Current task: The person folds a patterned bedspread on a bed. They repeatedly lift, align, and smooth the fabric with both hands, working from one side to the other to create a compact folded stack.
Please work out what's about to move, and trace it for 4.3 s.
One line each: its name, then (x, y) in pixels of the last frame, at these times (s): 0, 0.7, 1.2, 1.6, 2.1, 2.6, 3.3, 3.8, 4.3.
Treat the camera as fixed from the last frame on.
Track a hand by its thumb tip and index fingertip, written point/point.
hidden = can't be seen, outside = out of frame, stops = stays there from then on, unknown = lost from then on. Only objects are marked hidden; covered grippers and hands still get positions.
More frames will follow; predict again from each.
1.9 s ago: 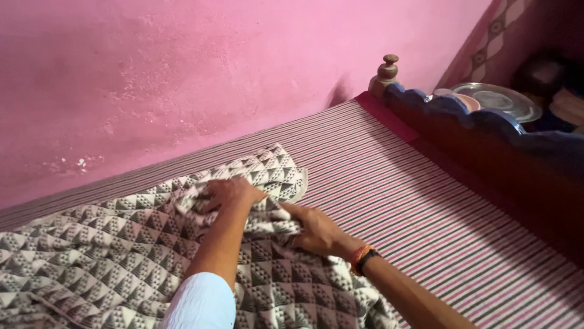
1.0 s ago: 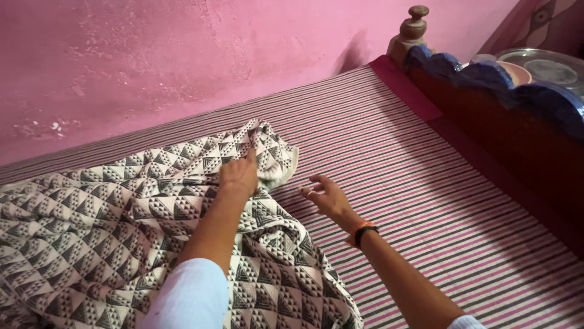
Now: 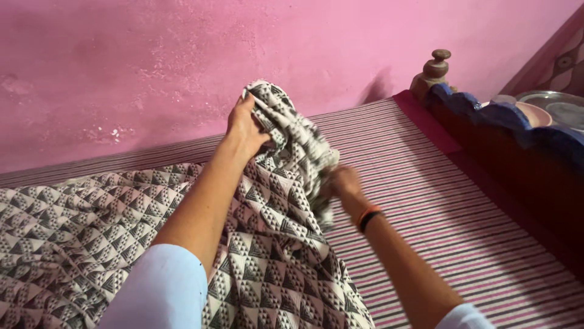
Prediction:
black and white patterned bedspread: (146, 233) (207, 231) (228, 231) (238, 230) (260, 233) (286, 257) (243, 249) (216, 243) (216, 240)
left hand: (251, 96)/(268, 94) (329, 158)/(305, 137) (347, 211)/(336, 202) (338, 212)/(338, 211) (327, 206)/(329, 204) (313, 238)/(307, 218) (249, 183)/(250, 181) (233, 164)/(232, 160) (227, 154)/(223, 145)
right hand: (331, 174)/(328, 180) (387, 151)/(399, 128) (372, 213)/(373, 214) (381, 195)/(383, 202) (479, 215)/(488, 193) (354, 221)/(352, 217) (355, 198)/(361, 184) (322, 191)/(330, 173) (292, 165)/(303, 147)

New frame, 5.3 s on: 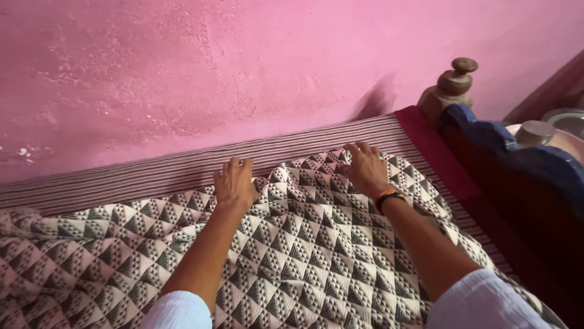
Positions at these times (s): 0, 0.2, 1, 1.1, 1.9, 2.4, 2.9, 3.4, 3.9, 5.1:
black and white patterned bedspread: (265, 260) (270, 259) (265, 249) (268, 250) (269, 278) (277, 263) (286, 226) (297, 223) (310, 236) (339, 235)
left hand: (251, 187)/(246, 163) (255, 201)/(250, 168) (227, 163)/(228, 151) (221, 150)/(230, 142) (263, 213)/(262, 182) (266, 201)/(274, 188) (245, 136)/(244, 145) (285, 141)/(254, 109) (301, 201)/(290, 181) (343, 208)/(334, 190)
right hand: (340, 168)/(344, 147) (333, 172)/(334, 145) (378, 152)/(382, 137) (393, 149)/(393, 135) (396, 195)/(412, 150) (412, 192)/(418, 199) (435, 127)/(436, 120) (384, 133)/(404, 103) (405, 182)/(402, 171) (422, 181)/(426, 163)

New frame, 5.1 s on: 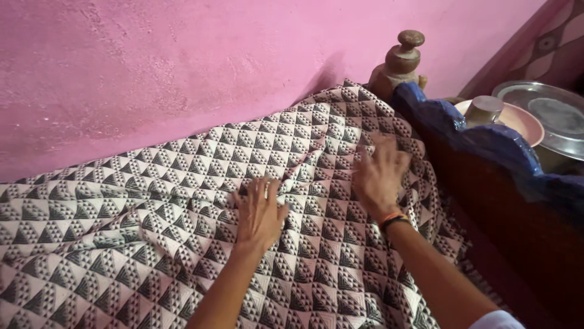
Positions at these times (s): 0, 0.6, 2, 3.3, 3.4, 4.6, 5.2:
black and white patterned bedspread: (283, 233) (266, 242) (149, 248) (122, 271) (118, 272) (143, 256) (190, 251)
left hand: (284, 204)/(273, 185) (260, 222)/(255, 195) (77, 198)/(66, 166) outside outside (80, 211)/(61, 184) (174, 222)/(140, 191)
right hand: (362, 164)/(365, 144) (312, 186)/(321, 166) (197, 178)/(189, 160) (165, 173)/(143, 157) (167, 174)/(144, 161) (207, 188)/(225, 163) (268, 227)/(279, 196)

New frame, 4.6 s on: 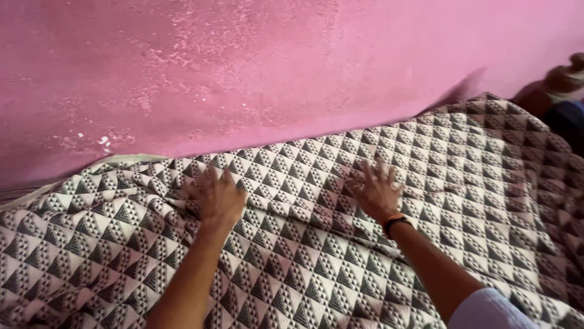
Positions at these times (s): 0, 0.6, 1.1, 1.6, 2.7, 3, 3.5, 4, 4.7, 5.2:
black and white patterned bedspread: (292, 238) (333, 239) (338, 241) (401, 256) (436, 266) (436, 262) (427, 261) (403, 253) (394, 254) (400, 257)
left hand: (249, 189)/(233, 163) (324, 211)/(291, 178) (312, 205)/(287, 175) (370, 220)/(366, 199) (535, 321)/(537, 299) (523, 302)/(519, 292) (552, 301)/(520, 274) (482, 267)/(458, 218) (476, 286)/(433, 215) (465, 284)/(443, 221)
right hand: (348, 184)/(363, 162) (411, 228)/(421, 200) (434, 237)/(440, 205) (564, 260)/(559, 243) outside outside outside (557, 253)/(571, 233) (508, 241)/(507, 214) outside

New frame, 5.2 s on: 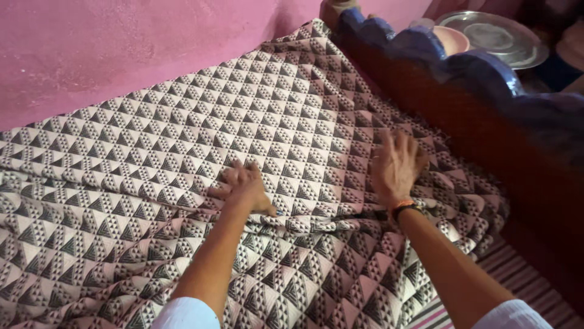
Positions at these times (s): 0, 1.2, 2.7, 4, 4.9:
black and white patterned bedspread: (205, 206) (238, 213) (123, 262) (96, 279) (38, 294)
left hand: (276, 212)/(258, 161) (236, 209)/(226, 187) (67, 286)/(73, 260) (39, 283)/(39, 270) outside
right hand: (381, 155)/(387, 135) (281, 174)/(292, 149) (164, 254)/(158, 238) (123, 286)/(145, 268) (54, 247)/(73, 210)

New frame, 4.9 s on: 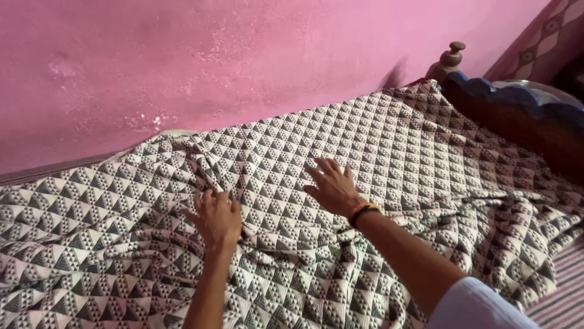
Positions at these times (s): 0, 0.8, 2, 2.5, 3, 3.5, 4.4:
black and white patterned bedspread: (278, 224) (293, 203) (221, 207) (212, 213) (217, 214) (203, 208) (215, 209)
left hand: (235, 200)/(225, 196) (229, 199)/(226, 200) (123, 173)/(123, 155) (118, 192)/(114, 189) (126, 196)/(115, 200) (103, 163)/(55, 151) (133, 168)/(127, 160)
right hand: (303, 189)/(307, 170) (302, 183)/(303, 171) (260, 159)/(263, 150) (228, 165)/(229, 160) (234, 167)/(238, 168) (223, 162)/(223, 158) (235, 171)/(241, 152)

